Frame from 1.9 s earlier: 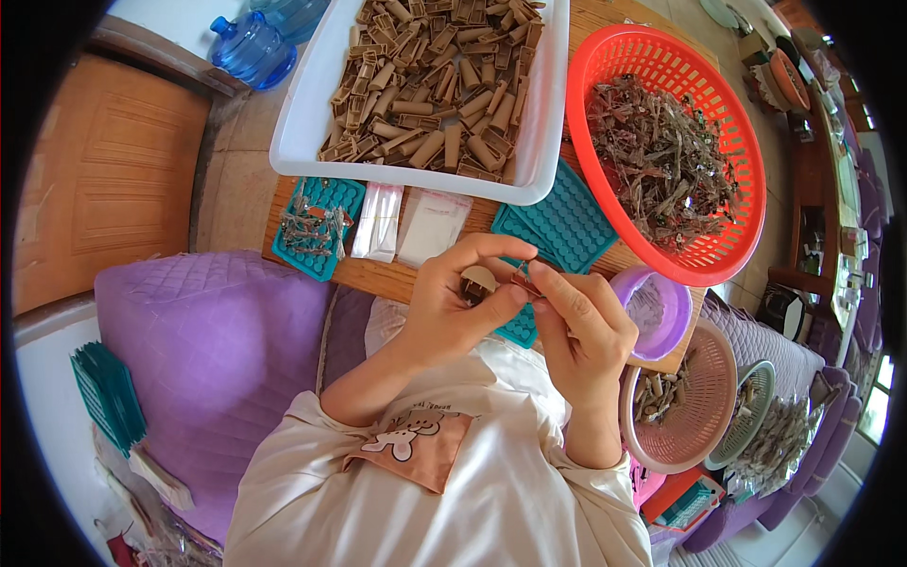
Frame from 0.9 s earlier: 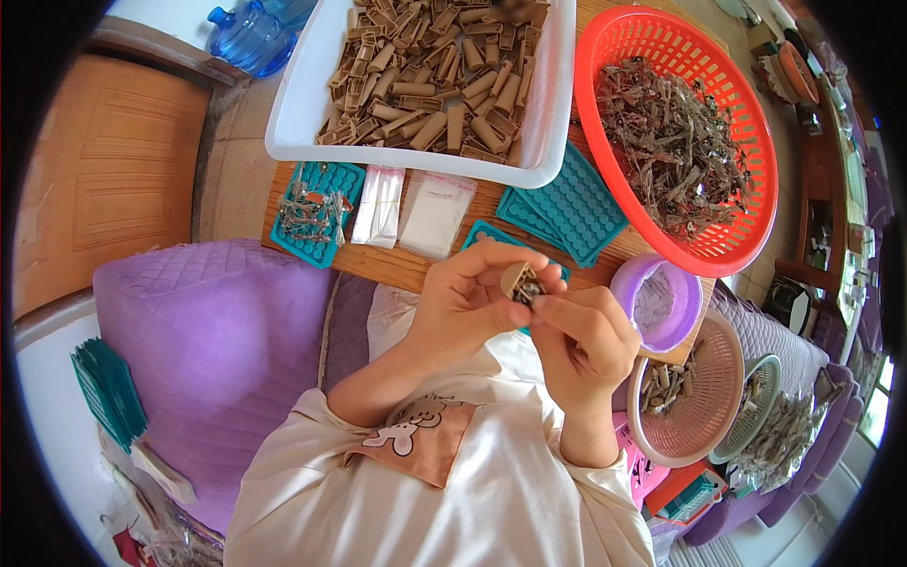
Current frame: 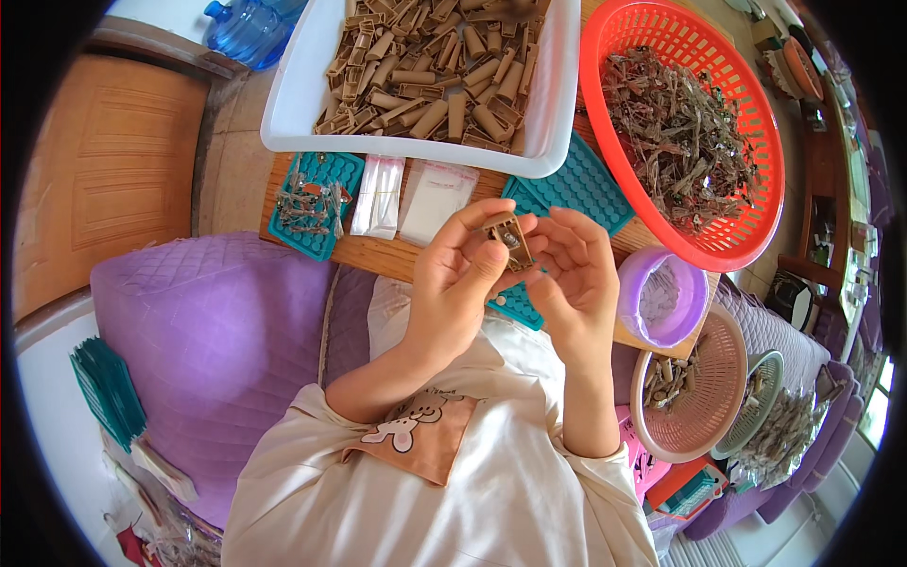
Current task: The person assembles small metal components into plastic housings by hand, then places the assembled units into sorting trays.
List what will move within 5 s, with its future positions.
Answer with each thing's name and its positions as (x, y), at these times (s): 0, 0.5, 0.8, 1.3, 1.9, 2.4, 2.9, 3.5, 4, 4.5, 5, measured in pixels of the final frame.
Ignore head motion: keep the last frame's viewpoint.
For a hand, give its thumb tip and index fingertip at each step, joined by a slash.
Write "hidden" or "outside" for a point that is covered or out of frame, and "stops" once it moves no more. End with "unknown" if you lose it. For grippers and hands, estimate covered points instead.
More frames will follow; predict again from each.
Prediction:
brown plastic housing half: (509, 242) (477, 238) (454, 252) (477, 275) (468, 286) (471, 287) (442, 285) (488, 308) (507, 305) (450, 256) (440, 226)
metal LED component with wire bundle: (510, 242) (478, 238) (456, 251) (462, 267) (469, 285) (457, 284) (445, 283) hidden hidden (453, 254) (443, 230)
silver button battery: hidden hidden hidden (485, 263) hidden hidden hidden hidden hidden hidden (443, 225)
silver button battery: hidden hidden hidden hidden (519, 255) (496, 274) hidden hidden hidden hidden (441, 218)
silver button battery: hidden hidden hidden hidden hidden hidden hidden (497, 302) (479, 273) (460, 242) (440, 210)
left hand: (498, 241)/(506, 204) (472, 234)/(478, 199) (449, 247)/(453, 212) (480, 274)/(486, 245) (466, 279)/(479, 260) (468, 287)/(478, 261) (441, 281)/(452, 257) (489, 313)/(497, 284) (506, 323)/(513, 290) (450, 250)/(459, 217) (419, 219)/(434, 184)
right hand: (535, 272)/(553, 215) (517, 257)/(521, 223) (521, 264)/(522, 236) (497, 277)/(501, 267) (523, 260)/(532, 244) (510, 298)/(515, 283) (509, 305)/(518, 280) (505, 307)/(514, 302) (515, 304)/(508, 261) (497, 97)/(499, 88) (496, 112)/(481, 64)

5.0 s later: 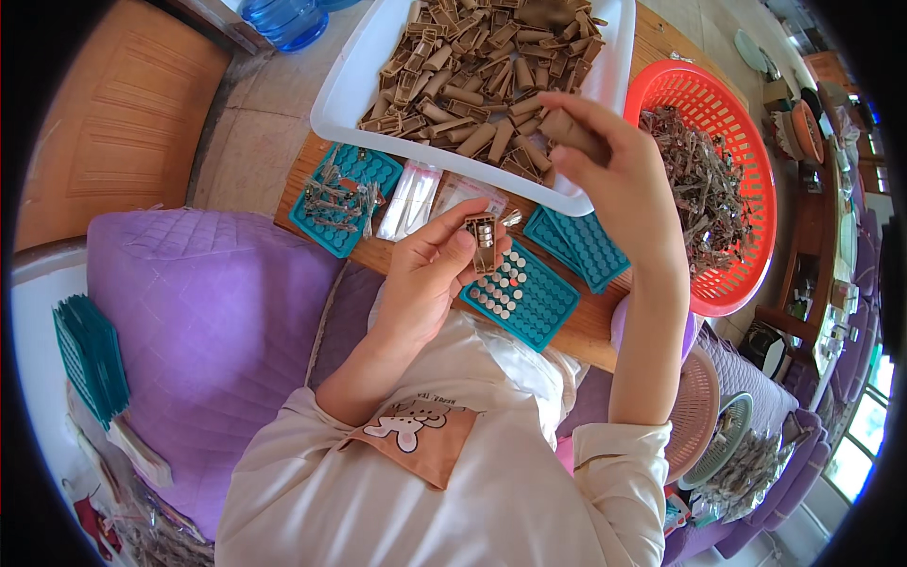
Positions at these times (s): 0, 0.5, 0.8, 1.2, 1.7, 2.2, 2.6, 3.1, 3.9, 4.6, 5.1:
brown plastic housing half: (483, 244) (513, 248) (530, 249) (552, 257) (558, 277) (553, 278) (530, 266) (508, 261) (503, 306) (511, 312) (496, 307)
metal LED component with wire bundle: (486, 248) (517, 252) (536, 255) hidden hidden hidden (533, 266) (511, 261) (506, 307) (513, 312) (499, 306)
brown plastic housing cover: (571, 135) (562, 238) (561, 258) (571, 260) (573, 281) (567, 295) (574, 297) (556, 298) (572, 302) (591, 306) (591, 306)
silver button battery: (486, 244) (517, 249) hidden hidden hidden hidden hidden hidden hidden (560, 304) hidden
silver button battery: (486, 237) (517, 245) hidden hidden hidden hidden hidden hidden hidden (547, 285) (536, 292)
silver button battery: (486, 230) (513, 239) hidden hidden hidden hidden hidden hidden hidden hidden hidden
left hand: (467, 234)/(481, 204) (511, 250)/(515, 205) (533, 263)/(531, 224) (563, 282)/(558, 234) (554, 291)/(559, 262) (549, 290)/(559, 266) (535, 260)/(542, 239) (505, 246)/(521, 226) (503, 300)/(517, 276) (514, 312)/(525, 283) (500, 304)/(513, 286)
right hand: (558, 152)/(552, 105) (560, 257)/(554, 219) (551, 273)/(552, 247) (549, 277)/(561, 254) (540, 295)/(553, 274) (545, 305)/(550, 296) (557, 312)/(561, 293) (563, 310)/(567, 290) (566, 298)/(575, 284) (558, 309)/(575, 298) (556, 293)/(561, 276)

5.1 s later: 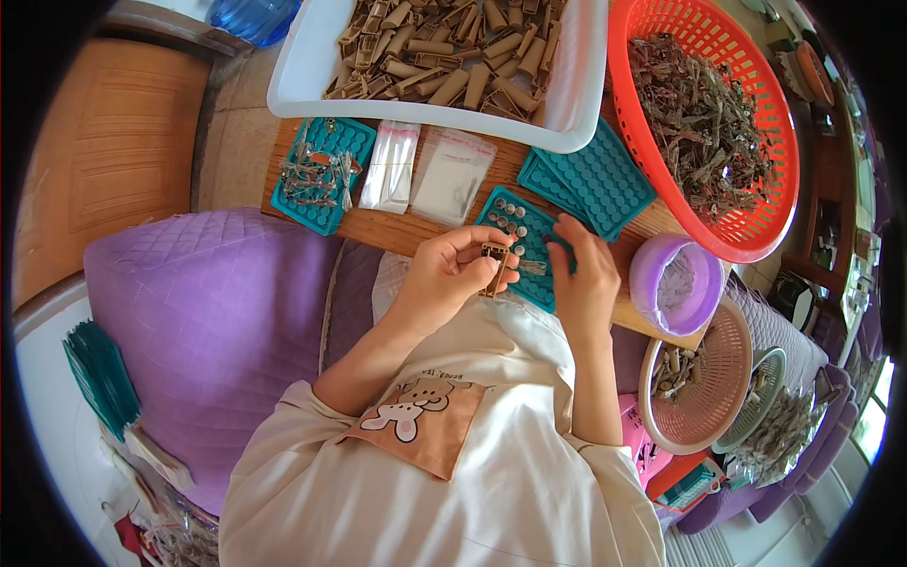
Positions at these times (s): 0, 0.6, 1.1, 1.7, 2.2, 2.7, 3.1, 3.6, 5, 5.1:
brown plastic housing half: (492, 268) (511, 264) (495, 277) (519, 290) (550, 333) (539, 267) (547, 255) (567, 268) (496, 232) (503, 234)
metal LED component with wire bundle: (495, 266) (496, 272) (498, 276) hidden hidden (541, 267) (550, 257) (571, 273) hidden hidden
brown plastic housing cover: (597, 258) (597, 258) (597, 258) (597, 258) (597, 258) (599, 261) (601, 299) (594, 272) (517, 232) (523, 233)
silver button battery: (534, 247) (517, 260) hidden hidden hidden (545, 252) (553, 249) hidden hidden hidden
silver button battery: hidden (568, 255) (568, 257) (532, 283) (540, 266) (549, 248) (556, 241) hidden hidden hidden
left hand: (495, 264)/(509, 242) (509, 274)/(522, 249) (497, 272)/(511, 250) (524, 295)/(532, 265) (542, 342)/(560, 318) (542, 260)/(553, 235) (548, 264)/(554, 219) (557, 278)/(569, 232) (461, 195)/(519, 201) (465, 197)/(528, 209)
right hand: (561, 247)/(564, 227) (531, 275)/(530, 264) (573, 258)/(578, 244) (538, 290)/(548, 286) (548, 337)/(561, 300) (598, 273)/(614, 257) (609, 321)/(632, 294) (583, 305)/(613, 278) (678, 292)/(689, 277) (670, 285)/(680, 271)

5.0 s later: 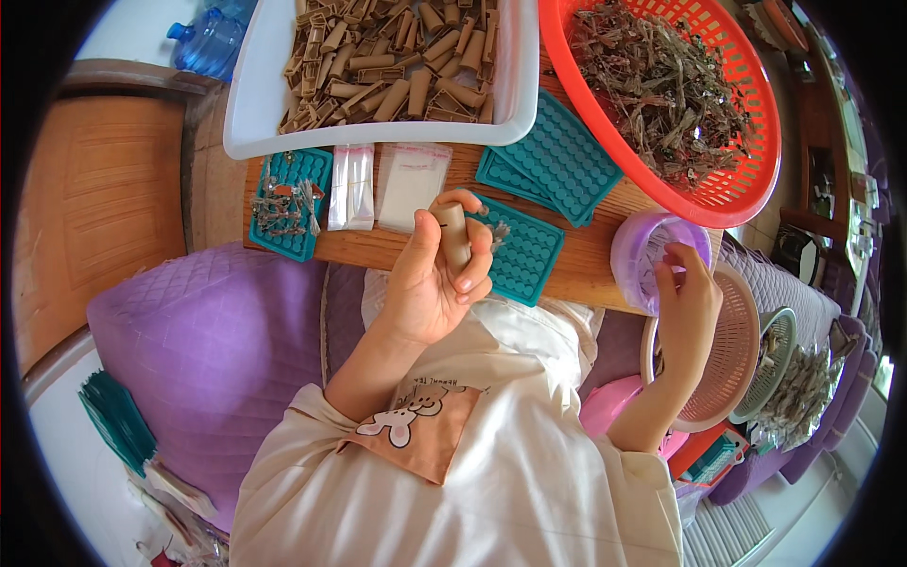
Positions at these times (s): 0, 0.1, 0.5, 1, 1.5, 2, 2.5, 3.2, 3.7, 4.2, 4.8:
brown plastic housing half: (449, 238) (456, 239) (478, 236) (520, 245) (538, 276) (540, 287) (538, 276) (594, 304) hidden hidden hidden
brown plastic housing cover: (461, 237) (466, 237) (488, 234) (529, 244) (545, 278) (545, 288) (544, 276) (605, 301) hidden hidden hidden
small clear plastic tab: hidden hidden hidden (676, 256) (556, 251) (563, 260) (560, 256) hidden hidden hidden hidden
left hand: (409, 207)/(469, 203) (413, 208)/(479, 209) (448, 208)/(503, 207) (494, 220)/(530, 218) (516, 241)/(555, 256) (519, 251)/(563, 264) (524, 245)/(559, 250) (570, 328)/(584, 345) (473, 206)/(488, 195) (442, 113)/(430, 96) (442, 66)/(443, 63)
right hand: (662, 269)/(673, 251) (654, 261)/(664, 246) (673, 248)/(674, 244) (691, 247)/(691, 246) (570, 240)/(578, 246) (571, 261)/(581, 263) (566, 259)/(572, 254) (652, 273)/(586, 271) (770, 315)/(763, 303) (755, 305)/(759, 292) (701, 83)/(705, 63)

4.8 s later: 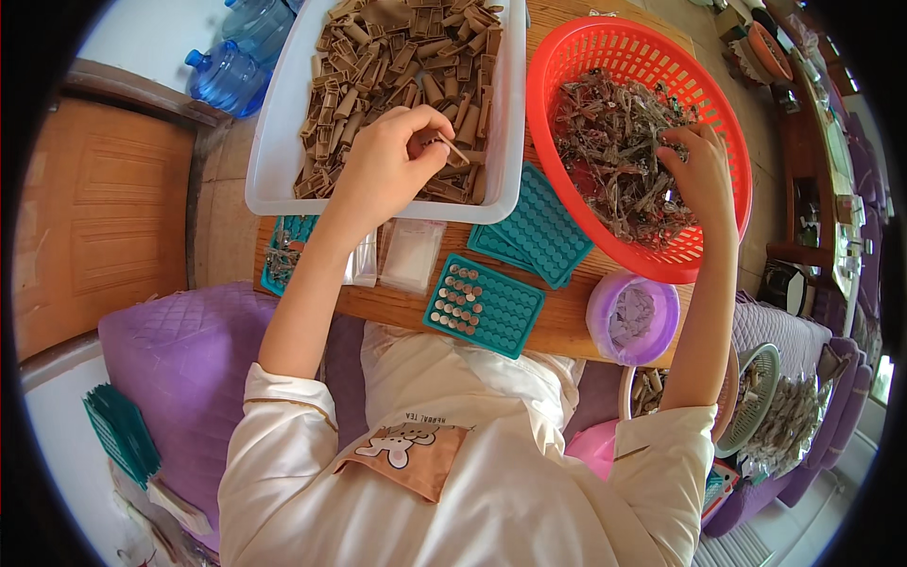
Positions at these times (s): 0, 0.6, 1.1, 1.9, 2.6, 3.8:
brown plastic housing half: (445, 147) (449, 190) (418, 191) (420, 202) (422, 201) (489, 313)
metal LED component with wire bundle: hidden hidden hidden (710, 165) (749, 177) (511, 315)
left hand: (437, 148)/(438, 144) (448, 181)/(461, 151) (425, 174)/(441, 155) (426, 187)/(441, 169) (425, 190)/(443, 173) (495, 356)/(495, 273)
right hand: (670, 144)/(675, 125) (767, 132)/(763, 126) (694, 160)/(695, 147) (716, 168)/(717, 156) (750, 162)/(738, 148) (500, 329)/(532, 322)

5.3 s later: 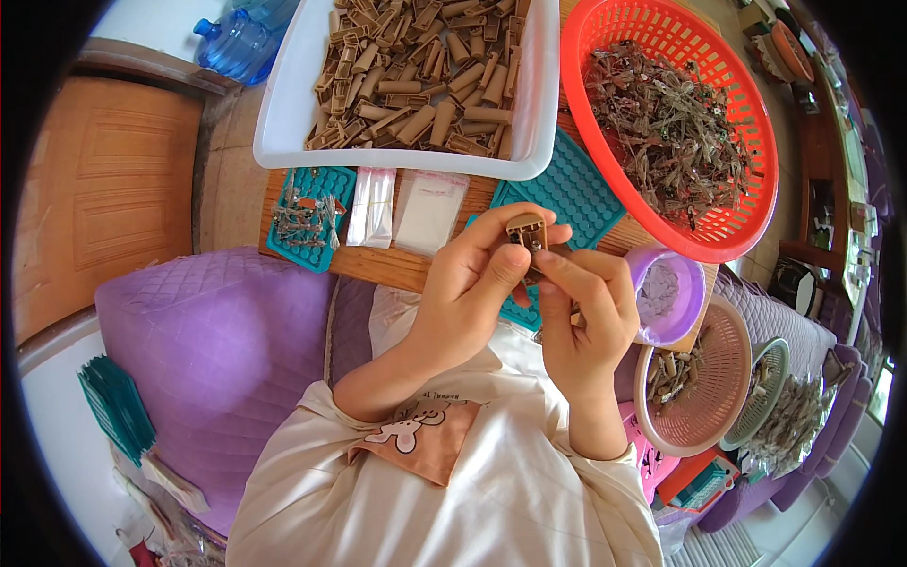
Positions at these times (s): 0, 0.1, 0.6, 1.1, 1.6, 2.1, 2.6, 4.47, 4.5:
brown plastic housing half: (529, 244) (524, 239) (507, 236) (513, 249) (443, 264) (467, 286) (449, 296) (433, 298) (432, 298)
metal LED component with wire bundle: (531, 249) (527, 240) (510, 236) (514, 257) (446, 262) (466, 280) (450, 292) (433, 294) (433, 294)
silver button battery: hidden hidden hidden hidden hidden (470, 281) (449, 288) hidden hidden
left hand: (523, 243)/(540, 212) (522, 243)/(535, 204) (486, 221)/(515, 196) (517, 267)/(522, 226) (440, 258)/(449, 227) (464, 288)/(474, 259) (450, 292)/(463, 273) (431, 294)/(448, 279) (430, 294)/(448, 279)
right hand: (546, 278)/(547, 258) (549, 278)/(553, 257) (535, 277)/(547, 226) (512, 258)/(521, 211) (508, 275)/(516, 251) (483, 285)/(483, 278) (505, 262)/(509, 251) (503, 259)/(523, 244) (503, 260)/(522, 244)

